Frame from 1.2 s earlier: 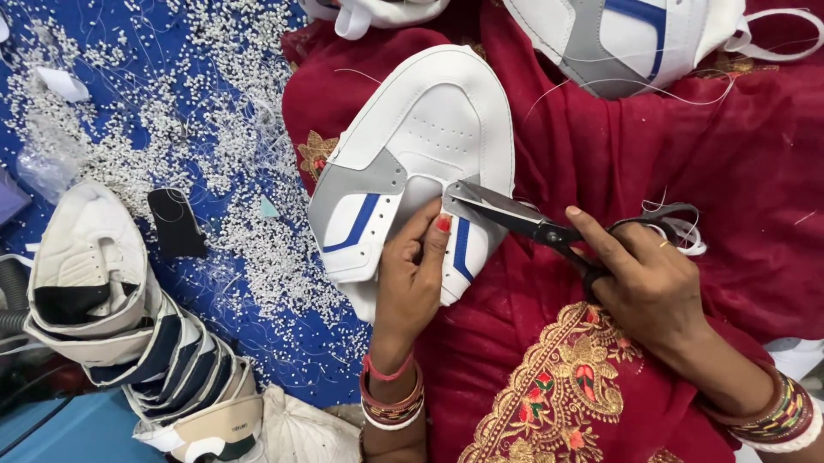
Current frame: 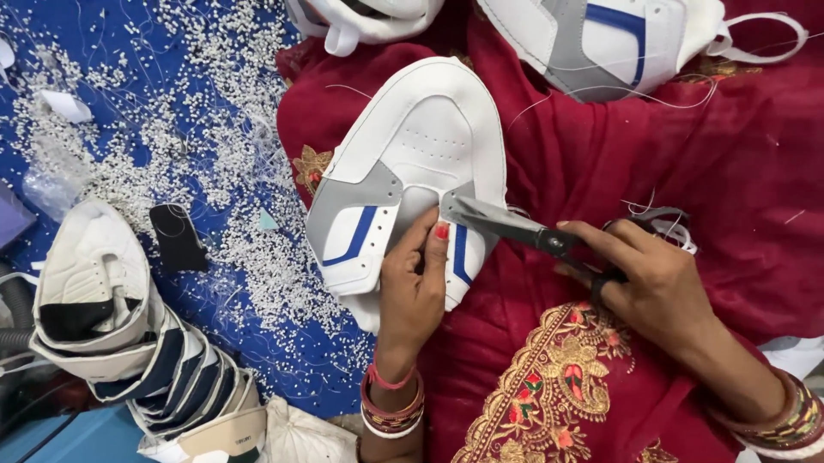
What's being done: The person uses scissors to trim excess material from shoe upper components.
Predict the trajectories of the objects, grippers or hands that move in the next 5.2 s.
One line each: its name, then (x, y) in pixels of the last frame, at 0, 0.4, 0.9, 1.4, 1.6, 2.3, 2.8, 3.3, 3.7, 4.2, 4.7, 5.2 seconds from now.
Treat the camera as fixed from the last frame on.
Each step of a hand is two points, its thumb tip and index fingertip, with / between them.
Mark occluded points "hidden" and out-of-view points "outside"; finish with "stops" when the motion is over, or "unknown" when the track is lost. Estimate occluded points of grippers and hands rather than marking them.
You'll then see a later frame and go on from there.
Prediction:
white, grey and blue shoe upper: (412, 184) (412, 187) (421, 197) (437, 222) (324, 252) (398, 204) (435, 236) (443, 239) (452, 237) (475, 246) (484, 251) (494, 256)
black-handled scissors: (556, 242) (544, 240) (592, 210) (581, 151) (582, 149) (500, 233) (489, 211) (482, 221) (458, 220) (482, 195) (508, 209) (510, 230)
left hand: (444, 229)/(453, 204) (445, 232)/(451, 204) (464, 244)/(467, 215) (440, 302)/(442, 278) (354, 321)/(342, 312) (354, 225)/(393, 211) (391, 228)/(426, 244) (401, 245)/(421, 285) (418, 253)/(423, 289) (442, 254)/(457, 270) (450, 272)/(478, 267) (470, 280)/(496, 266)
right hand: (575, 271)/(570, 222) (592, 259)/(558, 217) (572, 258)/(588, 212) (557, 223)/(557, 183) (559, 229)/(545, 178) (503, 293)/(498, 232) (501, 260)/(493, 199) (512, 262)/(502, 202) (510, 273)/(485, 202) (492, 261)/(496, 205) (516, 276)/(522, 224) (499, 288)/(527, 237)

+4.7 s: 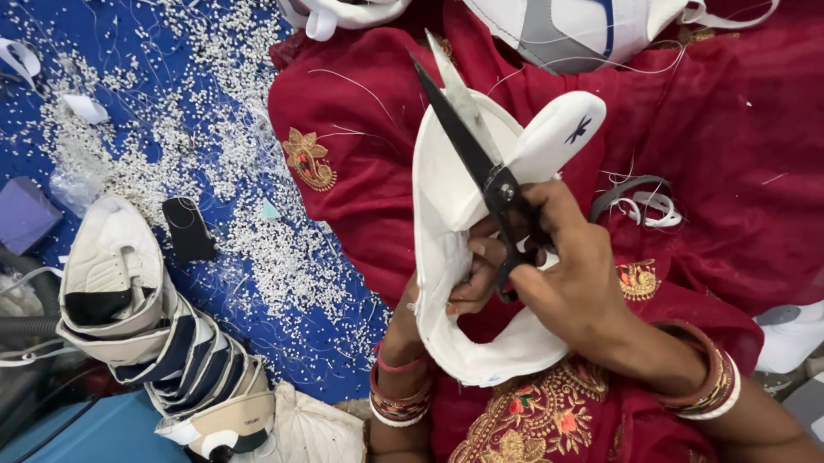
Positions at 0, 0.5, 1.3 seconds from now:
white, grey and blue shoe upper: (483, 234) (494, 240) (601, 204)
black-handled scissors: (502, 190) (505, 211) (681, 86)
left hand: (452, 257)/(481, 251) (472, 264)/(498, 250) (571, 275)/(533, 202)
right hand: (513, 257)/(517, 205) (496, 269)/(522, 218) (582, 249)/(606, 215)

